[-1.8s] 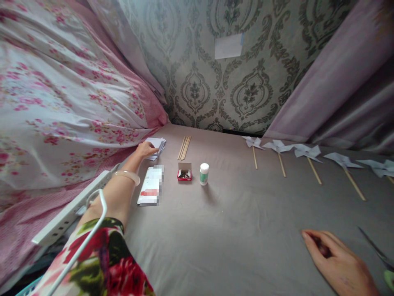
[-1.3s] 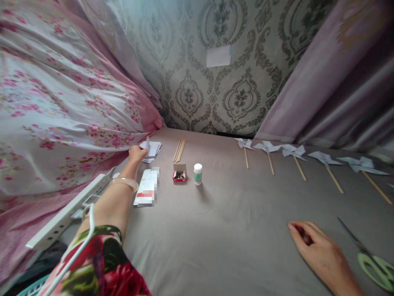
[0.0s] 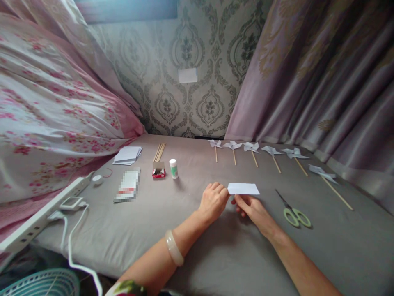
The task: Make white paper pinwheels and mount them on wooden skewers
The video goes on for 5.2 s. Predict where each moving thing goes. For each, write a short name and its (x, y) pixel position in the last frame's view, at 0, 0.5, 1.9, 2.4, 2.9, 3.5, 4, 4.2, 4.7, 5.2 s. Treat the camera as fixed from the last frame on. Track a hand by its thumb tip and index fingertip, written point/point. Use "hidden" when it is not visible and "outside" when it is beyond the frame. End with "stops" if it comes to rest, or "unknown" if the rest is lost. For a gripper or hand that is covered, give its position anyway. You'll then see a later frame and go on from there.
white paper square: (243, 189) (234, 183) (221, 180) (220, 181) (218, 174) (209, 165) (209, 163) (209, 163) (217, 166) (221, 168)
scissors with light green handles: (291, 210) (291, 210) (290, 206) (289, 210) (296, 218) (243, 187) (234, 206) (230, 209) stops
left hand: (229, 195)/(226, 198) (224, 196)/(224, 200) (222, 190)/(220, 190) (221, 189)/(218, 190) (222, 185)/(217, 184) (214, 178)/(210, 182) (212, 175)/(208, 181) (213, 175)/(208, 181) (222, 180)/(219, 187) (226, 183)/(223, 187)
right hand: (233, 196)/(231, 199) (232, 190)/(235, 198) (292, 212)/(300, 215) (291, 218)/(302, 221) (291, 224)/(305, 232) (234, 190)/(240, 200) (225, 206)/(233, 220) (223, 209)/(232, 223) stops

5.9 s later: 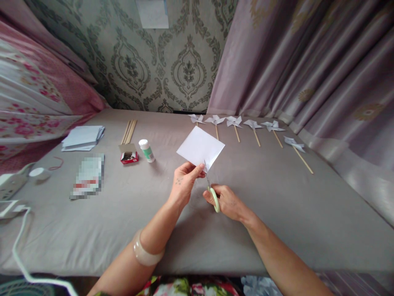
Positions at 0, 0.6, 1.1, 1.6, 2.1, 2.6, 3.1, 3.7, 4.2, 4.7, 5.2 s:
white paper square: (201, 148) (199, 147) (198, 146) (208, 152) (206, 152) (205, 152) (205, 152) (187, 148) (193, 148) stops
left hand: (206, 165)/(203, 169) (204, 163)/(202, 165) (204, 164)/(201, 166) (212, 169)/(209, 168) (210, 168)/(208, 167) (210, 168)/(207, 166) (208, 166)/(207, 167) (190, 158)/(188, 159) (196, 161)/(191, 165) (200, 162)/(194, 167) (200, 161)/(193, 165)
right hand: (201, 194)/(213, 202) (200, 194)/(214, 202) (200, 194)/(214, 201) (203, 190)/(213, 199) (202, 189)/(213, 199) (202, 189)/(213, 199) (201, 189)/(213, 199) (205, 190)/(216, 197) (208, 189)/(212, 200) (202, 190)/(209, 204) (202, 190)/(209, 205)

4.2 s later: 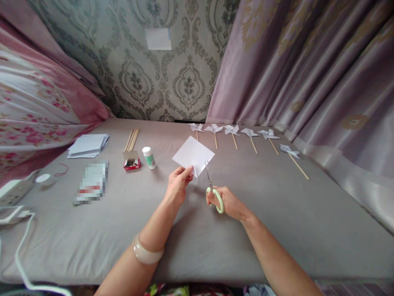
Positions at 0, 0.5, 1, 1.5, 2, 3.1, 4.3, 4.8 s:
white paper square: (193, 155) (196, 155) (195, 156) (198, 158) (203, 157) (208, 167) (191, 157) (192, 157)
scissors with light green handles: (212, 189) (208, 190) (207, 190) (208, 185) (210, 179) (243, 166) (214, 185) (211, 189)
left hand: (196, 167)/(191, 172) (200, 168)/(194, 173) (200, 167)/(193, 171) (201, 169)/(197, 170) (206, 169)/(202, 169) (202, 172)/(200, 174) (198, 166)/(193, 171) (199, 167)/(198, 170)
right hand: (207, 193)/(212, 205) (202, 195)/(209, 209) (202, 194)/(209, 210) (202, 187)/(208, 204) (202, 182)/(209, 196) (229, 169)/(229, 176) (211, 182)/(210, 201) (205, 190)/(210, 208)

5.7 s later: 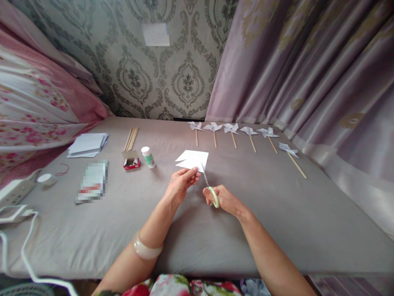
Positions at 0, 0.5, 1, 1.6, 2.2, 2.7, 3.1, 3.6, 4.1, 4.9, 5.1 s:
white paper square: (193, 160) (192, 161) (193, 165) (199, 165) (201, 157) (201, 158) (200, 158) (201, 155) (201, 155) (189, 150) (192, 150)
scissors with light green handles: (209, 187) (208, 187) (208, 188) (210, 186) (212, 186) (211, 186) (210, 185) (210, 185) (210, 185) (207, 191) (232, 173)
left hand: (199, 168)/(198, 172) (199, 169)/(197, 172) (198, 173)/(197, 175) (203, 172)/(201, 175) (205, 173)/(205, 177) (206, 173)/(204, 178) (205, 172)/(204, 177) (205, 172)/(204, 177) (204, 172)/(204, 176) (195, 167)/(193, 169) (193, 167)/(192, 172)
right hand: (203, 189)/(210, 206) (200, 189)/(209, 205) (199, 189)/(210, 206) (200, 189)/(210, 204) (201, 189)/(211, 203) (201, 190)/(210, 202) (201, 188)/(211, 201) (200, 188)/(210, 200) (200, 188)/(211, 199) (199, 197)/(211, 203) (220, 174)/(218, 183)

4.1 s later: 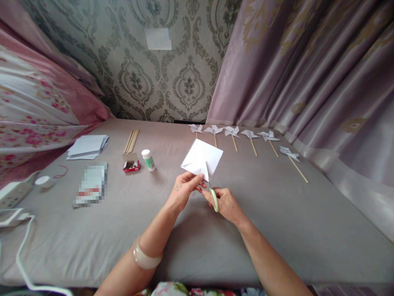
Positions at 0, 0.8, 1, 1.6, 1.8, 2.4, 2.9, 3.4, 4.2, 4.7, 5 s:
white paper square: (202, 159) (190, 153) (193, 153) (211, 178) (212, 182) (218, 166) (214, 168) (194, 155) (197, 157) stops
scissors with light green handles: (211, 189) (208, 196) (234, 177) (241, 173) (236, 176) (245, 174) (239, 175) (211, 192) (207, 195) stops
left hand: (206, 176)/(205, 180) (196, 171)/(194, 173) (194, 171)/(193, 176) (197, 178)/(194, 186) (198, 178)/(193, 186) (204, 173)/(203, 178) (213, 183)/(209, 187) (197, 170)/(194, 175) (199, 172)/(197, 177) stops
right hand: (201, 193)/(212, 204) (200, 202)/(212, 208) (222, 178)/(219, 188) (229, 174)/(232, 185) (223, 180)/(227, 186) (229, 175)/(229, 177) (225, 176)/(227, 182) (203, 194)/(209, 208) (198, 202)/(212, 211) stops

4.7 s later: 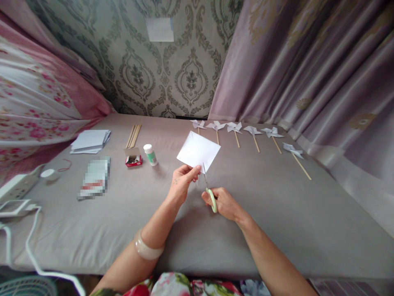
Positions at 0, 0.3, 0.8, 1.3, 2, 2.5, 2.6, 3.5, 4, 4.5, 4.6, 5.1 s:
white paper square: (198, 151) (198, 152) (198, 152) (198, 152) (196, 152) (196, 152) (198, 154) (207, 157) stops
left hand: (201, 167)/(199, 172) (201, 167)/(199, 172) (201, 167)/(199, 172) (201, 167)/(199, 172) (200, 166)/(197, 172) (200, 166)/(198, 173) (202, 167)/(199, 173) (209, 173)/(205, 179) (208, 171)/(204, 179) (208, 171)/(204, 179) (208, 172)/(204, 178) (205, 170)/(202, 176)
right hand: (199, 196)/(213, 205) (199, 196)/(213, 205) (199, 196)/(213, 206) (199, 195)/(212, 206) (199, 193)/(211, 205) (199, 193)/(212, 204) (199, 194)/(213, 204) (202, 189)/(214, 201) stops

